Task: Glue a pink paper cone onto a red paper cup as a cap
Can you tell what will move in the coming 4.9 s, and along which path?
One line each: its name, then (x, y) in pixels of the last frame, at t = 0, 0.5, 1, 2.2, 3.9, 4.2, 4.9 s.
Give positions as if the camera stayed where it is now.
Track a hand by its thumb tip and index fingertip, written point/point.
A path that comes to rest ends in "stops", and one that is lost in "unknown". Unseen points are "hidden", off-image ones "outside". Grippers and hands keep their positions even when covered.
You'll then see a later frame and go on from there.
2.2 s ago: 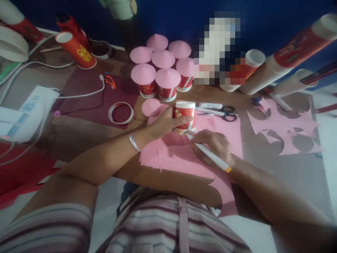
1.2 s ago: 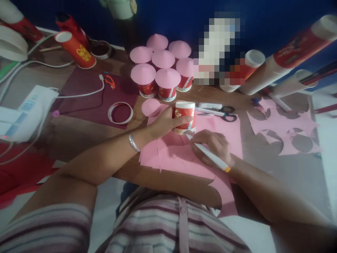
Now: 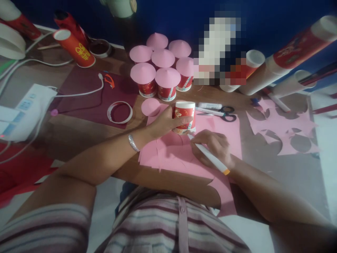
white glue pen with orange end: (210, 156) (208, 155) (210, 156) (208, 154) (207, 164) (205, 163) (209, 155)
right hand: (193, 141)/(194, 145) (192, 141)/(191, 145) (192, 141)/(193, 144) (192, 141)/(192, 144) (189, 149)/(189, 152) (188, 150)/(188, 154) (191, 142)/(191, 144)

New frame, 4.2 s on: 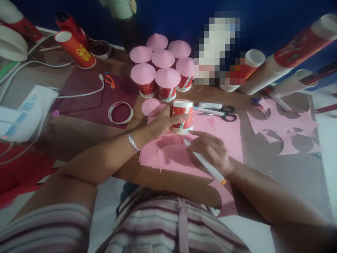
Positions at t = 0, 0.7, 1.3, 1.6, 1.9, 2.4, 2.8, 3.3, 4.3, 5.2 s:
white glue pen with orange end: (205, 163) (209, 155) stops
right hand: (188, 150)/(188, 154) (191, 142)/(191, 144) stops

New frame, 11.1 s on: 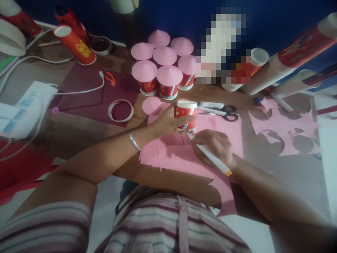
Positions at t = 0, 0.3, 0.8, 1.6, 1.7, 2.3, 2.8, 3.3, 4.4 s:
white glue pen with orange end: (211, 155) (209, 155) (208, 153) (209, 156) (208, 156) (207, 155) (209, 156) (207, 155) (207, 163)
left hand: (197, 119)/(190, 117) (197, 119)/(190, 115) (198, 119)/(191, 117) (198, 119)/(190, 114) (198, 119)/(191, 114) (198, 119)/(189, 119) (198, 119)/(190, 116) (198, 120)/(191, 116) (195, 114)/(189, 104)
right hand: (193, 141)/(193, 144) (193, 141)/(192, 145) (193, 139)/(191, 143) (193, 141)/(192, 145) (193, 141)/(192, 145) (192, 141)/(191, 145) (193, 142)/(192, 146) (192, 142)/(192, 146) (190, 147)/(190, 154)

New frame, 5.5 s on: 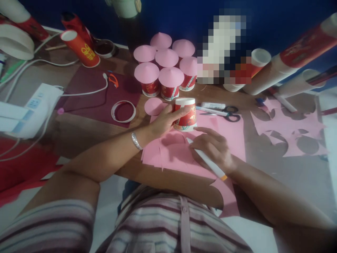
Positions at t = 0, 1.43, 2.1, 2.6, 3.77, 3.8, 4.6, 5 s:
white glue pen with orange end: (207, 160) (215, 153) (214, 153) (213, 155) (212, 155) stops
right hand: (191, 146)/(189, 151) (196, 137)/(197, 140) (196, 138)/(197, 141) (194, 141)/(195, 144) stops

